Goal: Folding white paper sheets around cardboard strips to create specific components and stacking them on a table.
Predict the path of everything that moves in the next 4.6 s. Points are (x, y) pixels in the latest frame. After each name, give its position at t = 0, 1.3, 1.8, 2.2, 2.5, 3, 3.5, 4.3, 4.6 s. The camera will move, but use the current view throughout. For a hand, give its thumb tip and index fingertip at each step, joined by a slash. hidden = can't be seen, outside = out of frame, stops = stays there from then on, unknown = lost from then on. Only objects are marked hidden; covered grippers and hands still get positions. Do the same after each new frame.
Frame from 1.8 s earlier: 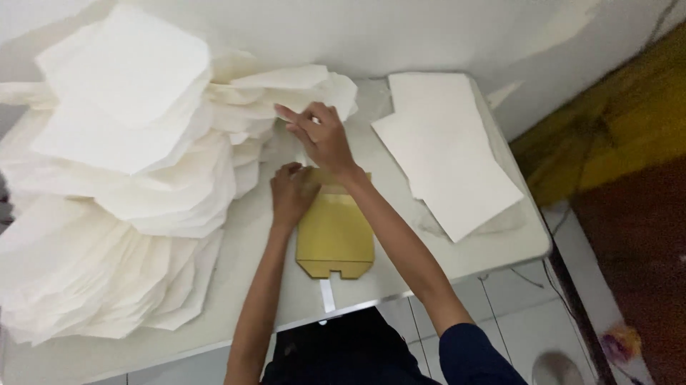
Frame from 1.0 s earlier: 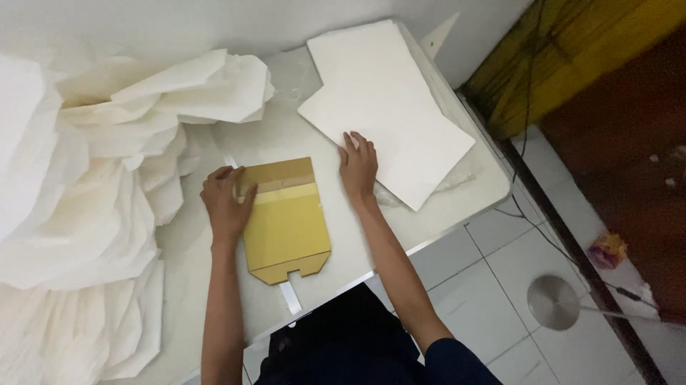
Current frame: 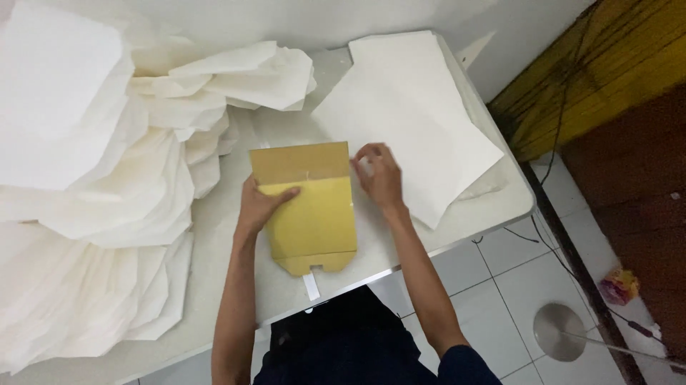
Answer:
yellow cardboard template: (308, 205) (310, 182) (304, 182) stops
white paper sheet: (388, 141) (323, 204) (312, 205) (307, 204) stops
left hand: (310, 190)/(285, 176) (281, 186)/(262, 171) (272, 185)/(259, 172) stops
right hand: (352, 161)/(358, 158) (345, 166)/(344, 160) (335, 170)/(338, 162) (334, 175)/(334, 162) (334, 177)/(333, 162) (336, 169)/(337, 163) (334, 168)/(333, 162) stops

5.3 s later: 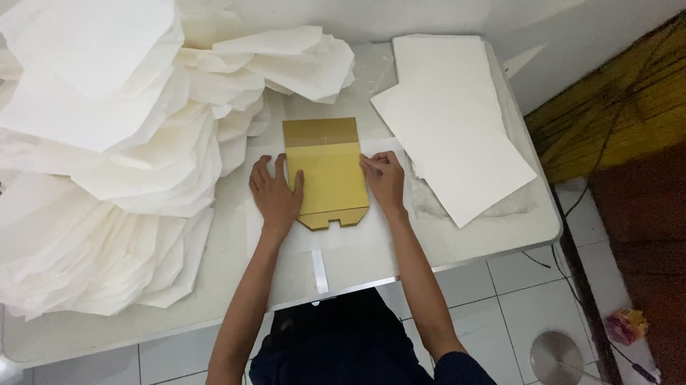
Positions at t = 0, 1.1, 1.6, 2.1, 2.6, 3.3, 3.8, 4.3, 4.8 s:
left hand: (299, 170)/(283, 157) (299, 169)/(283, 157) (329, 186)/(318, 160) (334, 195)/(326, 167) stops
right hand: (361, 164)/(360, 155) (360, 164)/(360, 155) (362, 161)/(361, 157) (397, 161)/(402, 157) (393, 169)/(404, 166) (397, 158)/(401, 159) (402, 149)/(404, 149) (400, 157)/(406, 157) (365, 152)/(364, 147)

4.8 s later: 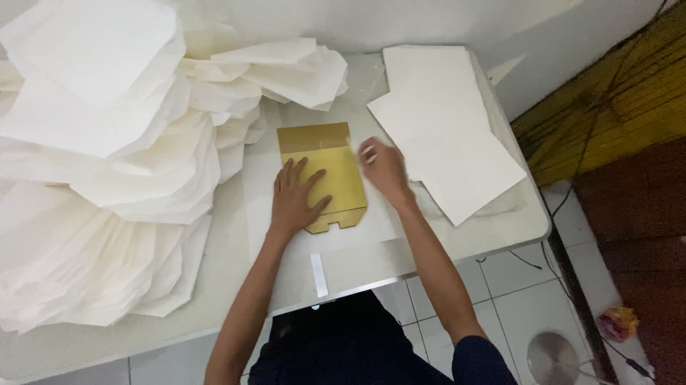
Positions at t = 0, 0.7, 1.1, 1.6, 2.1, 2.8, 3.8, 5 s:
left hand: (330, 197)/(323, 173) (322, 193)/(296, 162) (326, 187)/(303, 158) (328, 188)/(290, 154) (312, 185)/(307, 157) (315, 182)/(299, 154) (323, 184)/(307, 159) (351, 158)/(358, 145)
right hand: (361, 157)/(360, 152) (332, 179)/(331, 160) (333, 178)/(330, 157) (333, 178)/(334, 159) (330, 177)/(329, 158) (334, 182)/(332, 162) (334, 189)/(333, 167) (337, 197)/(337, 175)

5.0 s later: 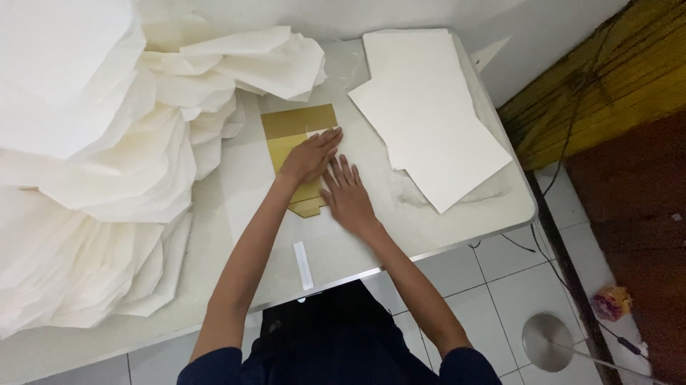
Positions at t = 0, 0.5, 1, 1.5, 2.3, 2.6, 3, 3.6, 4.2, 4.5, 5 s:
left hand: (334, 150)/(342, 136) (334, 159)/(342, 136) (333, 159)/(343, 137) (334, 158)/(342, 135) (334, 156)/(332, 127) (308, 134)/(311, 119) (311, 134)/(315, 121) (324, 149)/(330, 134) (340, 155)/(348, 140) stops
right hand: (320, 190)/(320, 167) (333, 224)/(332, 195) (357, 158)/(358, 148) (342, 166)/(351, 110) (354, 221)/(350, 191) (334, 200)/(329, 175) (320, 197)/(319, 168) (328, 194)/(321, 169) (323, 204)/(322, 178) (325, 209)/(323, 180) (358, 235)/(346, 222)

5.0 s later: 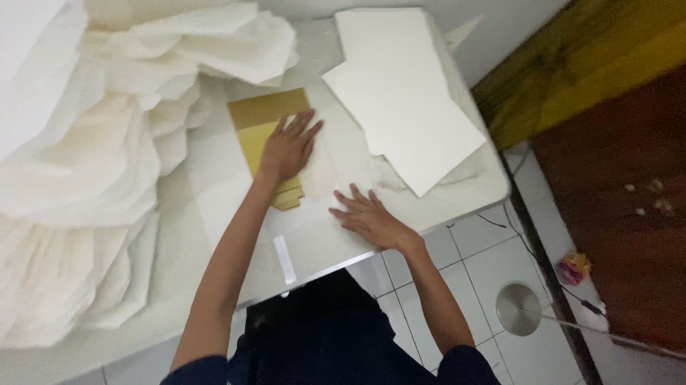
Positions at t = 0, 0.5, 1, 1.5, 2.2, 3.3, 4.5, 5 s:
white paper sheet: (285, 174) (286, 178) (293, 180) (298, 180) (298, 182) (296, 183) stops
left hand: (312, 140)/(322, 123) (264, 149)/(275, 130) (241, 191)/(225, 180) (266, 157)/(251, 128) (289, 165)/(291, 147) (285, 157)/(279, 135) (294, 163)/(287, 137) (298, 164)/(288, 137)
right hand: (342, 224)/(328, 211) (309, 162)/(305, 163) (312, 161)/(300, 149) (313, 160)/(302, 149) (305, 162)/(291, 147) (299, 171)/(291, 148) (301, 168)/(298, 166) (301, 164)/(288, 150)

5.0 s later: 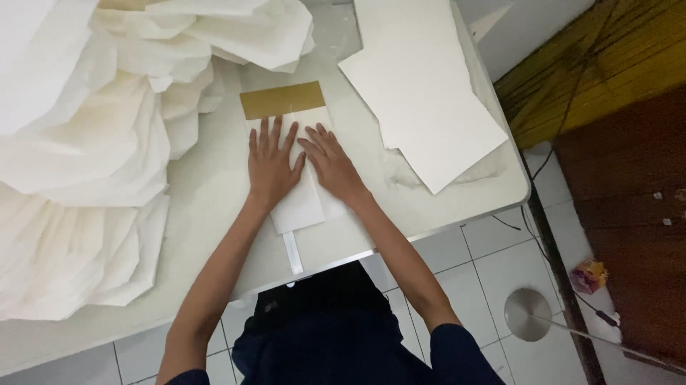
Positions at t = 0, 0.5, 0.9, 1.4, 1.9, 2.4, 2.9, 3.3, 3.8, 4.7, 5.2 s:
left hand: (305, 154)/(297, 125) (297, 152)/(295, 125) (292, 147)/(294, 123) (296, 148)/(295, 122) (299, 150)/(283, 119) (300, 148)/(280, 119) (303, 197)/(311, 173) (312, 217)/(298, 186) (312, 235)/(299, 189) (295, 205)/(296, 191) (289, 187)/(286, 169)
right hand: (309, 153)/(297, 139) (312, 191)/(304, 171) (321, 229)/(305, 209) (317, 193)/(309, 187) (301, 148)/(288, 117) (302, 145)/(286, 119) (305, 146)/(287, 120) (297, 138)/(295, 113) (331, 236)/(324, 186) (337, 215)/(319, 186) (322, 203)/(319, 189)

